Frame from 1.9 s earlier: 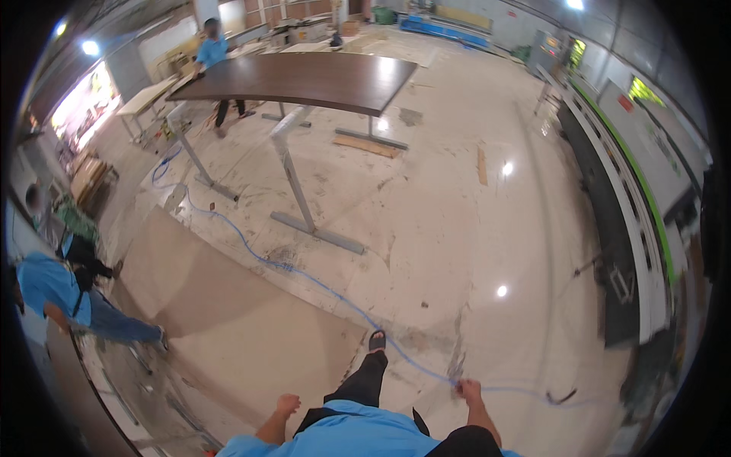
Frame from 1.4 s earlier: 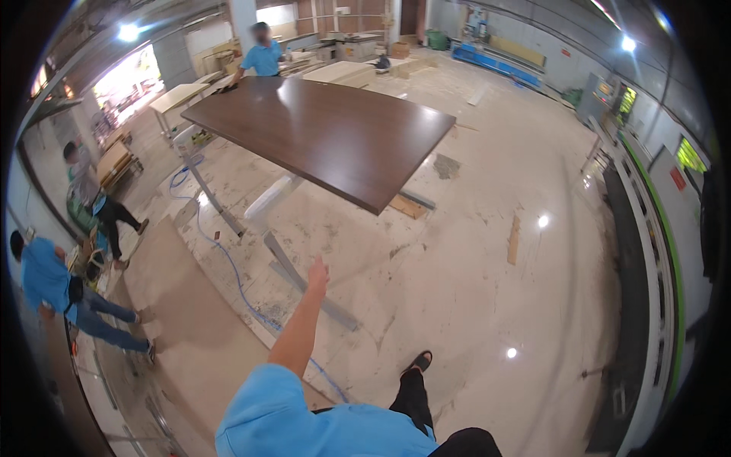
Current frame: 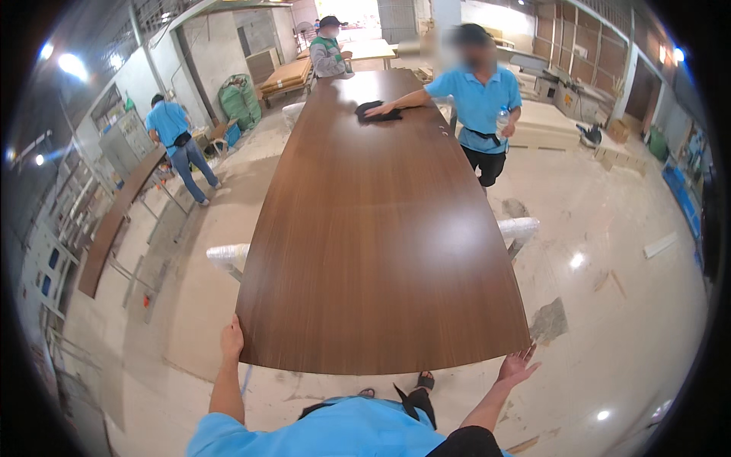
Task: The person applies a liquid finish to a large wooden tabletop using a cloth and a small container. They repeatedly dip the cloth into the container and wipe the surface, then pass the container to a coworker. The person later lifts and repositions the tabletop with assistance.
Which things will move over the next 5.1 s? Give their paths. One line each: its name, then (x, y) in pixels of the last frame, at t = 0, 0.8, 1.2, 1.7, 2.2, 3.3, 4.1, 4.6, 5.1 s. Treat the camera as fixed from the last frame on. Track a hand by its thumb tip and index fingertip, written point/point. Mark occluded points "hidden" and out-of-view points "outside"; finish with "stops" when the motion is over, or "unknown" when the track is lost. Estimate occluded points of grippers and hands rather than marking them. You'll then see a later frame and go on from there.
right hand: (542, 361)/(535, 343) (540, 324)/(532, 317) (540, 324)/(532, 318) (542, 326)/(533, 322) (540, 323)/(530, 325) stops

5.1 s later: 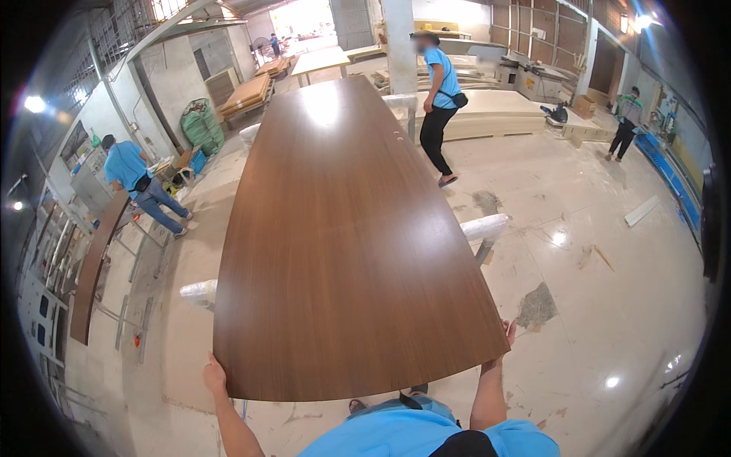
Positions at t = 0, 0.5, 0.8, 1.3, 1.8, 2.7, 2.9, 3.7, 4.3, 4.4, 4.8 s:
large brown wooden tabletop: (339, 200) (326, 202) (327, 203) (319, 207) (326, 207) (327, 207) (321, 210) (331, 214) (347, 205) stops
left hand: (208, 352)/(214, 369) (209, 353)/(217, 370) (211, 353)/(217, 366) (215, 354)/(221, 366) (211, 361)/(219, 379) (211, 362)/(221, 381) (212, 361)/(221, 381) (208, 361)/(214, 380) (197, 365)/(198, 374) (197, 365)/(199, 376) (200, 364)/(202, 380)
right hand: (516, 321)/(506, 328) (518, 322)/(505, 324) (519, 324)/(506, 322) (524, 330)/(514, 324) (523, 341)/(515, 339) (528, 335)/(518, 341) (528, 334)/(517, 341) (523, 339)/(513, 344) (520, 348)/(512, 353) (521, 346)/(513, 351) (525, 330)/(517, 338)

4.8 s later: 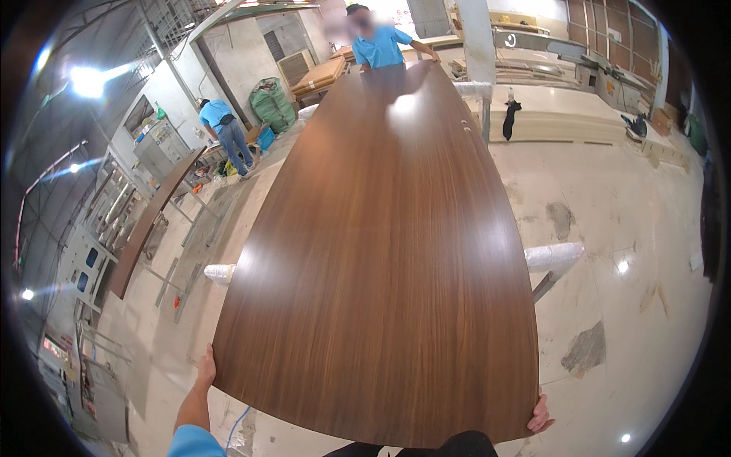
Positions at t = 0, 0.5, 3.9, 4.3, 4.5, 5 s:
large brown wooden tabletop: (384, 208) (389, 203) (531, 73) (434, 121) (386, 176) (362, 210)
left hand: (208, 344)/(210, 358) (223, 360)/(230, 375) (400, 398)/(433, 398) (297, 366)/(324, 371) (242, 345)/(261, 352) (206, 337)/(215, 347)
right hand: (562, 402)/(550, 410) (589, 382)/(577, 395) unknown

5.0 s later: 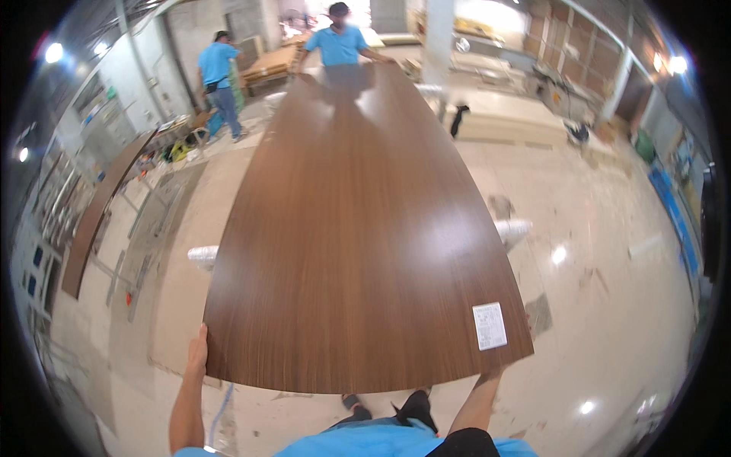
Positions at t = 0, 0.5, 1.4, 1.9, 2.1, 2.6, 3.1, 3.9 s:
large brown wooden tabletop: (356, 189) (367, 195) (369, 188) (356, 189) (352, 194) (329, 194) stops
left hand: (202, 324)/(208, 336) (201, 329)/(206, 342) (316, 336)/(291, 323) (225, 354)/(206, 353) (217, 344)/(207, 347) (226, 336)/(220, 339) (228, 338)/(228, 339) (216, 431)/(220, 432)
right hand: (531, 337)/(529, 318) (514, 342)/(512, 324) (481, 274)/(490, 263) (476, 269)/(486, 249) (479, 262)/(487, 244) (355, 255)/(361, 231) (270, 298)/(270, 276) (280, 249)/(291, 233)

